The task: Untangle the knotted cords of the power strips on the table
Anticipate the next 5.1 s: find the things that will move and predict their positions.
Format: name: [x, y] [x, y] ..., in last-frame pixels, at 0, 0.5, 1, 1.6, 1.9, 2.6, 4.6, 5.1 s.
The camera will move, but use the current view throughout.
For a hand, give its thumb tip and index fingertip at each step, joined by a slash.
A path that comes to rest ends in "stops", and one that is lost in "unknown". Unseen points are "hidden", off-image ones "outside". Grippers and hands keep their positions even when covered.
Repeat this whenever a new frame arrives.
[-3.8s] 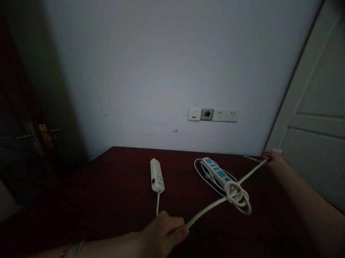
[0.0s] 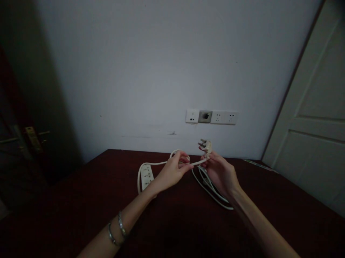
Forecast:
white power strip with knotted cream cord and plug: [147, 178] [148, 178] [149, 176] [148, 177] [149, 180] [148, 187] [145, 187] [146, 185]
left hand: [193, 166]/[190, 159] [196, 185]/[194, 152] [200, 207]/[207, 167] [185, 156]/[185, 153] [178, 154]/[179, 147] [160, 173]/[155, 176] [164, 168]/[164, 171] [158, 169]/[157, 171]
right hand: [207, 156]/[202, 152] [199, 164]/[193, 164] [202, 173]/[195, 173] [199, 156]/[196, 151] [200, 158]/[197, 153] [213, 162]/[215, 164] [218, 159]/[222, 164] [254, 154]/[260, 158]

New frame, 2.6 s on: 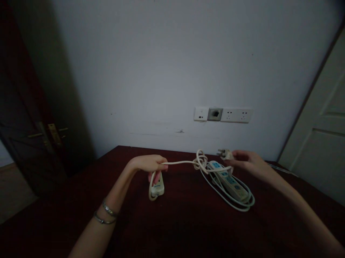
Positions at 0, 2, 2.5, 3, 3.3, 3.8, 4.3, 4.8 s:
white power strip with knotted cream cord and plug: [157, 183] [155, 182] [155, 180] [154, 183] [151, 181] [153, 173] [161, 162] [166, 159]
left hand: [170, 170]/[165, 172] [174, 165]/[173, 168] [167, 166]/[166, 168] [159, 180]/[166, 179] [168, 168]/[175, 172] [172, 151]/[174, 150] [163, 144]/[171, 150] [176, 154]/[173, 145]
right hand: [224, 161]/[227, 163] [229, 158]/[234, 163] [270, 154]/[277, 159] [283, 138]/[290, 146] [221, 146]/[213, 152] [176, 170]/[175, 169] [192, 150]/[193, 149] [189, 148]/[190, 150]

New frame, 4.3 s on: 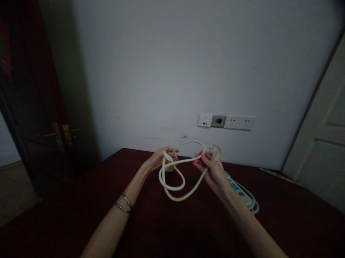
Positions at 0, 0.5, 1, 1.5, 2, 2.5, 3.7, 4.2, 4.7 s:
white power strip with knotted cream cord and plug: [170, 164] [174, 161] [174, 165] [174, 164] [174, 163] [177, 166] [175, 174] [176, 170] [177, 170]
left hand: [172, 148]/[178, 154] [184, 157]/[181, 149] [177, 148]/[171, 146] [175, 151]/[175, 147] [173, 148]/[172, 145] [178, 152]/[179, 146] [186, 174]/[186, 175] [179, 167]/[183, 167] [176, 152]/[184, 168]
right hand: [200, 154]/[200, 153] [195, 152]/[196, 154] [181, 158]/[182, 158] [191, 165]/[190, 160] [195, 156]/[192, 156] [186, 166]/[186, 170] [241, 144]/[241, 147] [273, 144]/[273, 147] [192, 118]/[198, 116]

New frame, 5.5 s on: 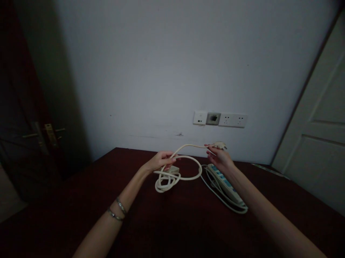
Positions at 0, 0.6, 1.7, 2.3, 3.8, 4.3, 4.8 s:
left hand: [176, 160]/[178, 161] [178, 155]/[180, 156] [177, 157]/[181, 158] [178, 155]/[180, 157] [188, 164]/[183, 174] [184, 159]/[183, 166] [189, 165]/[185, 176]
right hand: [208, 146]/[207, 147] [205, 149]/[201, 150] [198, 159]/[186, 156] [191, 158]/[186, 152] unknown

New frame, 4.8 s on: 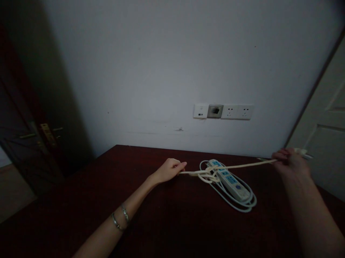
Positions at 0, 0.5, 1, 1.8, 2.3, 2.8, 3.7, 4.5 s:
white power strip with knotted cream cord and plug: [171, 171] [171, 173] [169, 175] [169, 180] [171, 178] [172, 174] [172, 173] [171, 177]
left hand: [186, 163]/[182, 175] [182, 168]/[181, 194] [178, 178]/[192, 183] [168, 144]/[171, 141] [160, 156]/[161, 155] [184, 188]/[175, 174] [167, 170]/[171, 172] [165, 176]/[169, 177]

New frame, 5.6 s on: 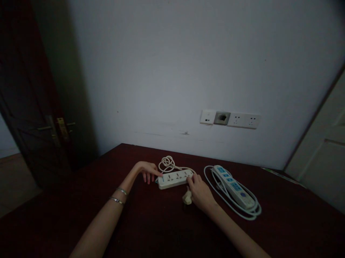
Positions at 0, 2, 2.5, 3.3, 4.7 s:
white power strip with knotted cream cord and plug: [176, 179] [176, 178] [176, 169] [176, 169] [188, 157]
right hand: [191, 187]/[187, 181] [167, 192]/[169, 191] [166, 177]/[166, 176] [175, 184]/[170, 179] [193, 156]/[191, 156]

